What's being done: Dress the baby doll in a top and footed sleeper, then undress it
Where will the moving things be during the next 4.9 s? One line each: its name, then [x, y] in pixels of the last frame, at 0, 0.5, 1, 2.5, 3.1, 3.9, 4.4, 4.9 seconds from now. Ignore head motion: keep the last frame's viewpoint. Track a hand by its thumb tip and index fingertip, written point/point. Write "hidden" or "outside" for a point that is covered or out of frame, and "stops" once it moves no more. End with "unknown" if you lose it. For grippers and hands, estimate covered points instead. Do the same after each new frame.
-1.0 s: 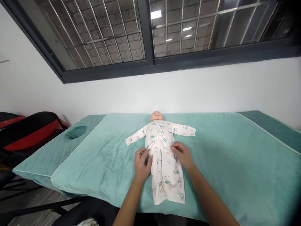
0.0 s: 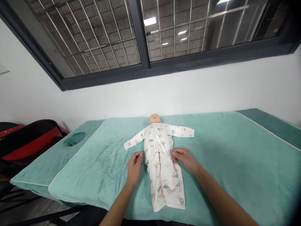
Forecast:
left hand: [140, 154]/[142, 155] [128, 143]/[126, 139] [123, 145]/[123, 142] stops
right hand: [173, 151]/[173, 158] [183, 131]/[186, 130] [191, 128]/[193, 126] [161, 208]/[159, 202] [158, 218]/[154, 222] [153, 208]/[145, 197] [154, 207]/[145, 195] [151, 203]/[145, 200]

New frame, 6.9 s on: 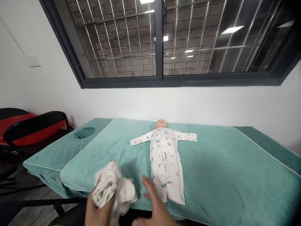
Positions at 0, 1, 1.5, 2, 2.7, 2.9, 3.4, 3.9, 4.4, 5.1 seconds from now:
crumpled cream baby clothes: [113, 190] [199, 155] stops
left hand: [115, 192]/[104, 185] [153, 155]/[156, 155] [159, 128]/[162, 128] [159, 128]/[163, 126] [160, 132]/[163, 133] [161, 132]/[164, 133] [161, 132]/[166, 133] [161, 132]/[165, 133] [163, 139]/[164, 139] [164, 138]/[165, 139]
right hand: outside/[142, 181] [183, 158]/[181, 146] [161, 129]/[163, 130] [165, 126]/[165, 129] [163, 135]/[165, 137] [165, 135]/[166, 137] [166, 133]/[166, 135] [168, 132]/[168, 134] [163, 143]/[167, 143] [167, 138]/[166, 140]

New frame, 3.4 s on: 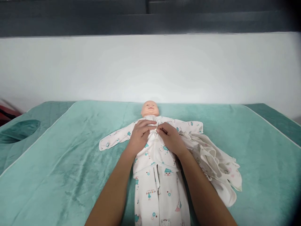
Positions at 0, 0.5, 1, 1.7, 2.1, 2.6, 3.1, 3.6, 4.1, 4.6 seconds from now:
white baby top with teal print: [155, 144] [155, 144] [153, 144] [154, 143] [153, 143] [153, 142] [130, 145] [124, 147] [131, 151] [131, 151]
left hand: [149, 128]/[158, 129] [149, 128]/[156, 130] [154, 143]/[155, 142] [155, 140]/[157, 141] [154, 139]/[157, 142] [150, 136]/[151, 140] [116, 140]/[118, 138] [110, 145]/[109, 139] [135, 125]/[136, 123] [127, 126]/[130, 125]
right hand: [159, 130]/[158, 133] [162, 126]/[162, 130] [154, 149]/[161, 149] [161, 140]/[160, 144] [160, 139]/[159, 141] [161, 132]/[162, 134] [178, 133]/[178, 128] [184, 137]/[181, 137] [160, 128]/[163, 132] [176, 124]/[175, 121]

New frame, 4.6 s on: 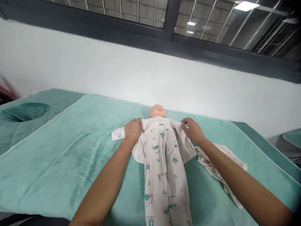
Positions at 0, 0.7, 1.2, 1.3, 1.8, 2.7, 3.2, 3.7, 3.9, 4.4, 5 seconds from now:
baby doll: [160, 138] [160, 139] [168, 140] [169, 140] [166, 142] [165, 140] [159, 142] [156, 141] [154, 140] [152, 139] [158, 136]
white baby top with teal print: [141, 144] [139, 145] [144, 145] [144, 145] [141, 145] [182, 141] [180, 139] [181, 139] [179, 138] [178, 138] [184, 142]
left hand: [140, 122]/[140, 123] [138, 123]/[139, 125] [132, 127]/[134, 127] [132, 129]/[134, 127] [131, 132]/[129, 126] [174, 126]/[173, 123] [173, 130]/[174, 124] [177, 129]/[179, 127] [176, 128]/[177, 125] [176, 126]/[173, 121] [154, 129]/[152, 127]
right hand: [183, 126]/[181, 123] [142, 130]/[143, 127] [153, 123]/[150, 120] [154, 122]/[151, 118] [148, 125]/[146, 121] [189, 128]/[185, 128] [192, 127]/[188, 128] [193, 127]/[188, 128] [195, 128]/[190, 128] [195, 127]/[191, 126] [190, 131]/[186, 130]

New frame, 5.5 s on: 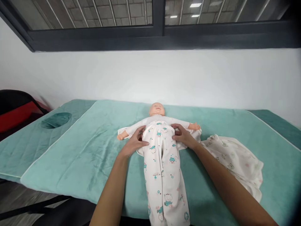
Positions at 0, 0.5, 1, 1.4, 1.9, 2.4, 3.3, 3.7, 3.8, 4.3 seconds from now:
white baby pants with teal print: [165, 173] [165, 180] [169, 182] [173, 193] [177, 201] outside hidden hidden outside [178, 187]
left hand: [149, 144]/[146, 127] [148, 144]/[145, 140] [149, 155]/[145, 153] [157, 182]/[153, 175] outside/[162, 181] outside unknown
right hand: [172, 138]/[172, 127] [175, 141]/[176, 140] [178, 147]/[183, 150] [183, 179]/[187, 171] outside/[186, 184] outside unknown

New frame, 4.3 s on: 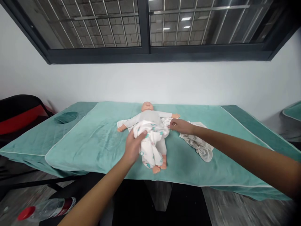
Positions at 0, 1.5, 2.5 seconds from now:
baby doll: [150, 122] [155, 127] [114, 117]
white baby pants with teal print: [151, 139] [131, 143] [131, 143]
left hand: [145, 131]/[143, 125] [150, 132]/[152, 132] [100, 120]/[102, 122]
right hand: [168, 125]/[171, 126] [153, 110]/[150, 109] [122, 105]/[127, 107]

